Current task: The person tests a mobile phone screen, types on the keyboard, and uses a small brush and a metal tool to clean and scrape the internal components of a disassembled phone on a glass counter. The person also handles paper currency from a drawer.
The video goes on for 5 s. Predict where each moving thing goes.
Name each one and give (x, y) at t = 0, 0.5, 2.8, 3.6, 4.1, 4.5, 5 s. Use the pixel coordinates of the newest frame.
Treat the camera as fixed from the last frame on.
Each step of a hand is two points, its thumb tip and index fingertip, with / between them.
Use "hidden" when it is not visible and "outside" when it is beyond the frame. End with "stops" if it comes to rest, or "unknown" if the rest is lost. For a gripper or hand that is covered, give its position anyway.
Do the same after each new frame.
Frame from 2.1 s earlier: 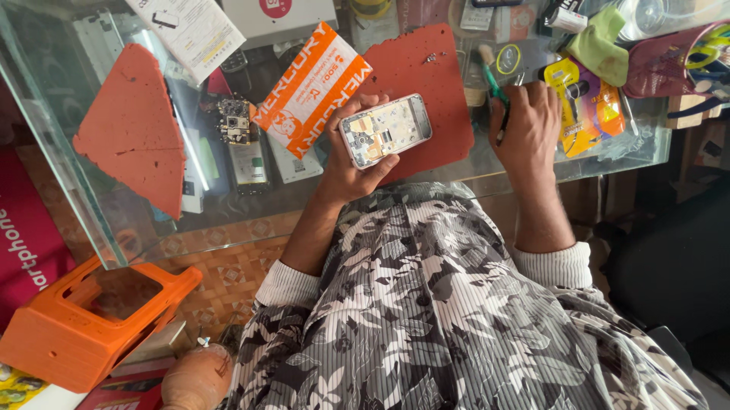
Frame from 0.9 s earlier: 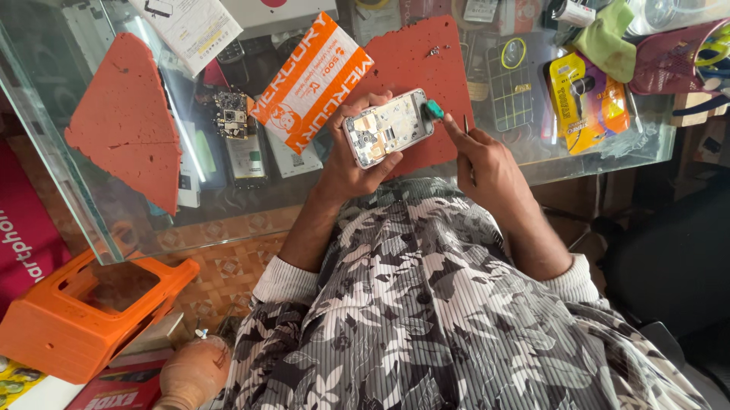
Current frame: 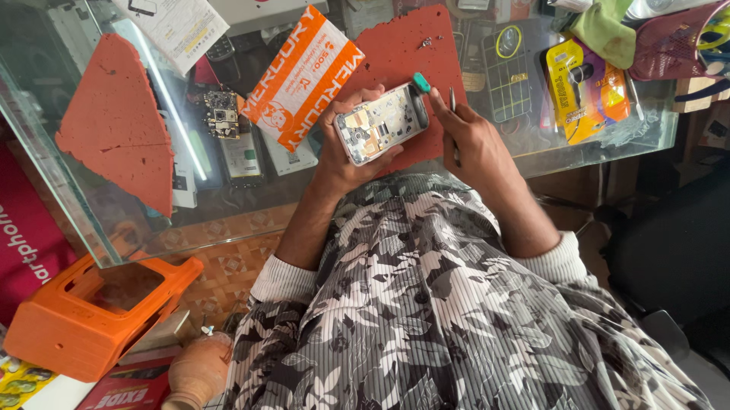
green toothbrush: (432, 97) (444, 123) (467, 116) (459, 116) (453, 120) (468, 101) (483, 99)
thin metal scraping tool: (454, 128) (471, 154) outside (460, 133) (460, 149) (471, 138) (462, 141)
right hand: (456, 140)/(436, 95) (467, 157)/(443, 113) outside (447, 119)/(448, 104) (440, 130)/(446, 118) (461, 117)/(464, 99) (450, 125)/(453, 111)

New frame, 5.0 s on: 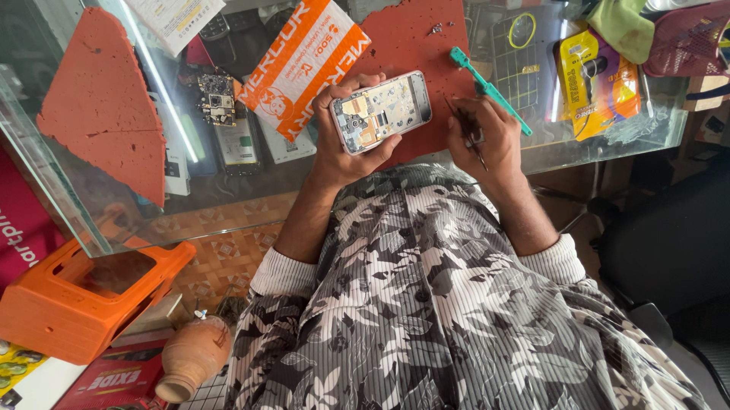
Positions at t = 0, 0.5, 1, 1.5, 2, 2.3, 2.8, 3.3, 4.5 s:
thin metal scraping tool: (468, 134) (461, 147) (457, 147) (458, 146) (459, 144) (459, 147) (462, 147) (457, 151) (456, 138)
right hand: (456, 117)/(459, 102) (444, 124)/(446, 120) (441, 122)/(446, 121) (441, 123)/(449, 124) (441, 120)/(450, 122) (440, 120)/(448, 122) (439, 119)/(447, 120) (437, 119)/(447, 122) (436, 112)/(444, 112)

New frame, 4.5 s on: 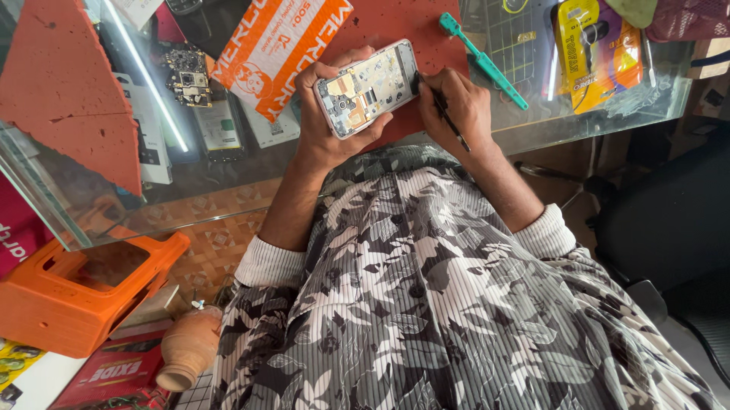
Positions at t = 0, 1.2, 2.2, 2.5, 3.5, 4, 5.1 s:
thin metal scraping tool: (446, 116) (451, 124) (453, 119) (460, 125) (442, 137) stops
left hand: (389, 117)/(339, 72) (390, 117)/(339, 75) (357, 72)/(339, 44) (371, 54)/(349, 30) stops
right hand: (425, 88)/(434, 88) (422, 87)/(432, 89) (433, 98)/(434, 82) (436, 103)/(439, 99) (422, 115)/(420, 104) (426, 117)/(421, 106) (419, 112)/(425, 108)

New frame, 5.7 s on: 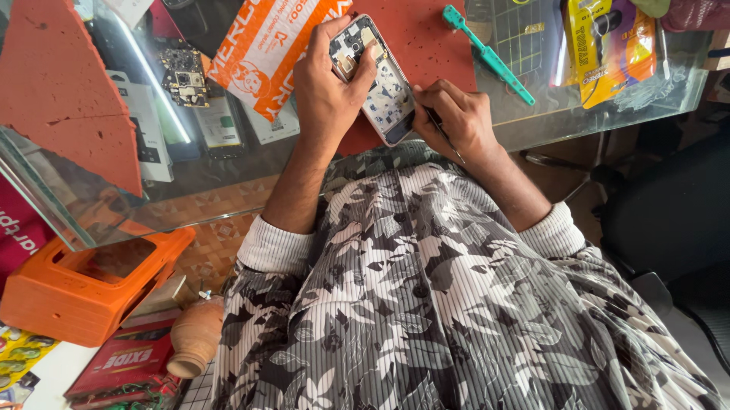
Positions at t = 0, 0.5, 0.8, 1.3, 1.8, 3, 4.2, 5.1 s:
thin metal scraping tool: (440, 128) (439, 125) (437, 121) (439, 121) (436, 114) (437, 109) (433, 108) (429, 103)
right hand: (418, 100)/(425, 100) (418, 99)/(423, 98) (416, 96)/(425, 98) (414, 97)/(421, 96) (409, 89)/(417, 88) (408, 81)/(416, 78) (407, 82)/(416, 79) (399, 79)/(408, 72)

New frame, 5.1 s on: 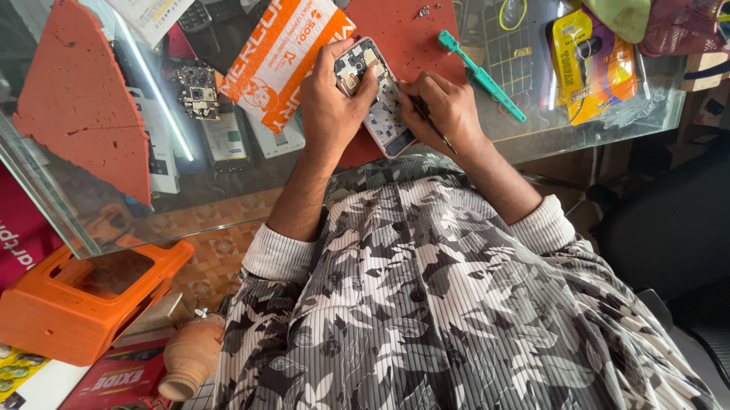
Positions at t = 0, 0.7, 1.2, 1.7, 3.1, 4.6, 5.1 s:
thin metal scraping tool: (429, 120) (431, 120) (431, 122) (429, 124) (432, 125) (426, 116) (417, 105)
right hand: (401, 98)/(409, 91) (404, 99)/(412, 94) (404, 98)/(409, 90) (403, 101)/(408, 90) (407, 108)/(412, 94) (402, 96)/(408, 91) (395, 81)/(399, 77)

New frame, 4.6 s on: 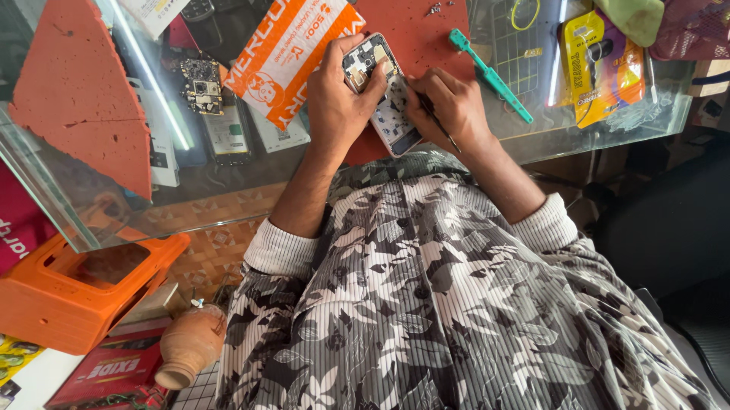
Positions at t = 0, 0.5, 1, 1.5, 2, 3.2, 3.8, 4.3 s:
thin metal scraping tool: (433, 115) (425, 103) (419, 86) (420, 88) (420, 90) outside outside (541, 24)
right hand: (409, 93)/(416, 89) (403, 78)/(408, 74) (392, 61)/(397, 54) (391, 60)/(398, 54) (391, 60)/(398, 55) outside outside outside

